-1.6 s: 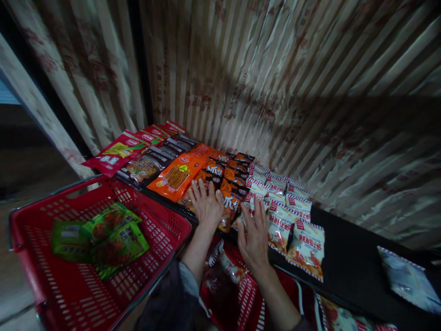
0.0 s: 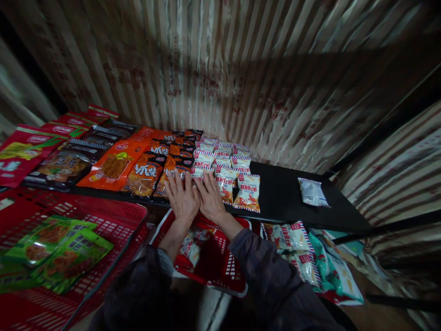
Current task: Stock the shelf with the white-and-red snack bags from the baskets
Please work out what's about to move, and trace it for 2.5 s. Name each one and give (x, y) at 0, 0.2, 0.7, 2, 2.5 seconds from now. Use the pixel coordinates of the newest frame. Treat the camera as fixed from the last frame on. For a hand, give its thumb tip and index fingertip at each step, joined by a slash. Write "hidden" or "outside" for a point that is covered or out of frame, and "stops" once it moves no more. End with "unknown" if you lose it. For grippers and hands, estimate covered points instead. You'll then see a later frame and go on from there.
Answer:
white-and-red snack bag: (247, 192) (247, 192) (247, 192) (244, 186) (240, 185)
left hand: (195, 187)/(189, 172) (204, 188)/(202, 174) (207, 188)/(203, 175) (244, 206)/(244, 192) (243, 207)/(243, 191)
right hand: (199, 193)/(196, 180) (219, 193)/(219, 177) (224, 198)/(218, 184) (249, 187)/(254, 177) (246, 188)/(248, 178)

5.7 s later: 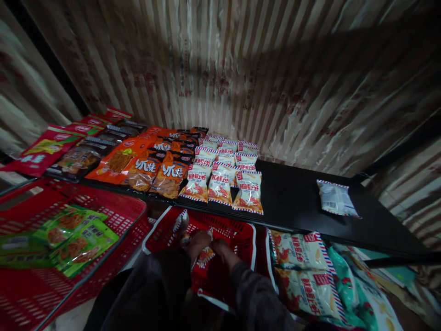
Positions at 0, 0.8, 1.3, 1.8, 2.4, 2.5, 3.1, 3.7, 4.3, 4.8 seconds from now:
white-and-red snack bag: (205, 254) (223, 247) (231, 242) (230, 241) (247, 226) (248, 225) (254, 229) (246, 199) (249, 188) (263, 201)
right hand: (204, 236)/(207, 232) (230, 241)/(227, 237) (240, 228)/(236, 232) (234, 227)/(229, 228) (259, 214)/(255, 216) (260, 213)/(256, 214) (269, 219)/(266, 222) (264, 203)/(259, 201) (262, 201)/(260, 202) (281, 190)/(274, 194)

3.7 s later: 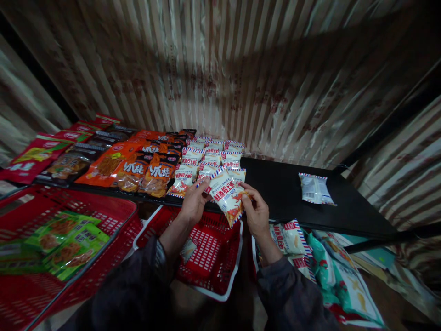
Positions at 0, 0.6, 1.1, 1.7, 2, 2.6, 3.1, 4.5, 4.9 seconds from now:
white-and-red snack bag: (227, 194) (229, 184) (242, 194) (243, 199) (241, 199) (252, 196) (259, 197) (233, 173) (230, 172)
left hand: (212, 180)/(210, 181) (230, 176)/(225, 167) (246, 195)/(243, 183) (241, 178)/(237, 190) (238, 178)/(236, 191) (249, 195)/(251, 193) (254, 199)/(256, 196) (234, 176)/(230, 174) (234, 178)/(228, 173)
right hand: (243, 196)/(239, 195) (242, 195)/(241, 196) (258, 183)/(253, 187) (259, 183)/(258, 191) (258, 183)/(257, 193) (269, 181)/(267, 193) (276, 180)/(274, 192) (232, 192)/(237, 191) (237, 189)/(238, 189)

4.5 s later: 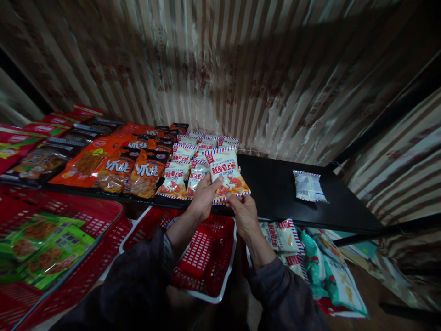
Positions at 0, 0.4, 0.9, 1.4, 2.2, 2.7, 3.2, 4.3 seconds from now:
white-and-red snack bag: (227, 173) (224, 171) (225, 175) (223, 176) (217, 176) stops
left hand: (227, 176)/(224, 173) (228, 178)/(221, 172) (228, 180)/(223, 171) (221, 172)/(221, 168) (215, 171)/(214, 166) (215, 170)/(213, 166) (214, 170)/(213, 166) (208, 166)/(211, 169)
right hand: (226, 192)/(231, 191) (231, 190)/(232, 189) (237, 188)/(239, 196) (234, 192)/(239, 201) (232, 192)/(233, 199) (231, 192)/(233, 198) (229, 193)/(232, 197) (227, 194)/(227, 193)

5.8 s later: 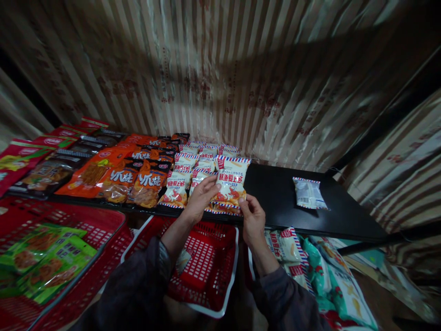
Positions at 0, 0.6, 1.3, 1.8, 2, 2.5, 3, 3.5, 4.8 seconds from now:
white-and-red snack bag: (231, 181) (232, 177) (223, 185) (222, 187) (220, 189) (217, 194) (228, 212) (240, 205) (239, 202)
left hand: (223, 186)/(220, 177) (239, 194)/(236, 184) (222, 181)/(222, 177) (210, 172)/(210, 176) (208, 172)/(208, 178) (209, 174)/(209, 178) (232, 191)/(228, 198) (239, 202)/(241, 199) (238, 203)/(238, 197)
right hand: (240, 198)/(239, 197) (231, 211)/(225, 207) (234, 200)/(235, 196) (229, 204)/(233, 199) (226, 206)/(230, 201) (242, 197)/(236, 194) (248, 194)/(246, 196) (261, 190)/(260, 190) (261, 190)/(257, 186)

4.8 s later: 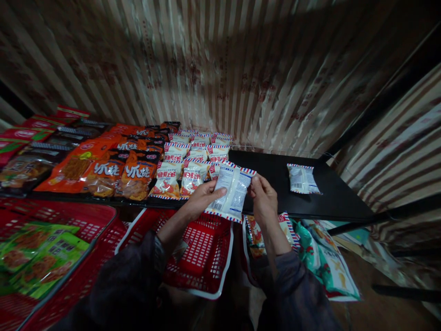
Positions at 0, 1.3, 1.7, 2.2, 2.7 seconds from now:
white-and-red snack bag: (231, 191) (220, 175) (220, 175) (235, 167) hidden
left hand: (229, 192)/(230, 186) (217, 176)/(217, 172) (217, 175)/(215, 173) (222, 180)/(224, 168) (225, 181)/(223, 174)
right hand: (254, 177)/(250, 174) (238, 188)/(236, 182) (234, 191)/(229, 182) (230, 196)/(244, 171) unknown

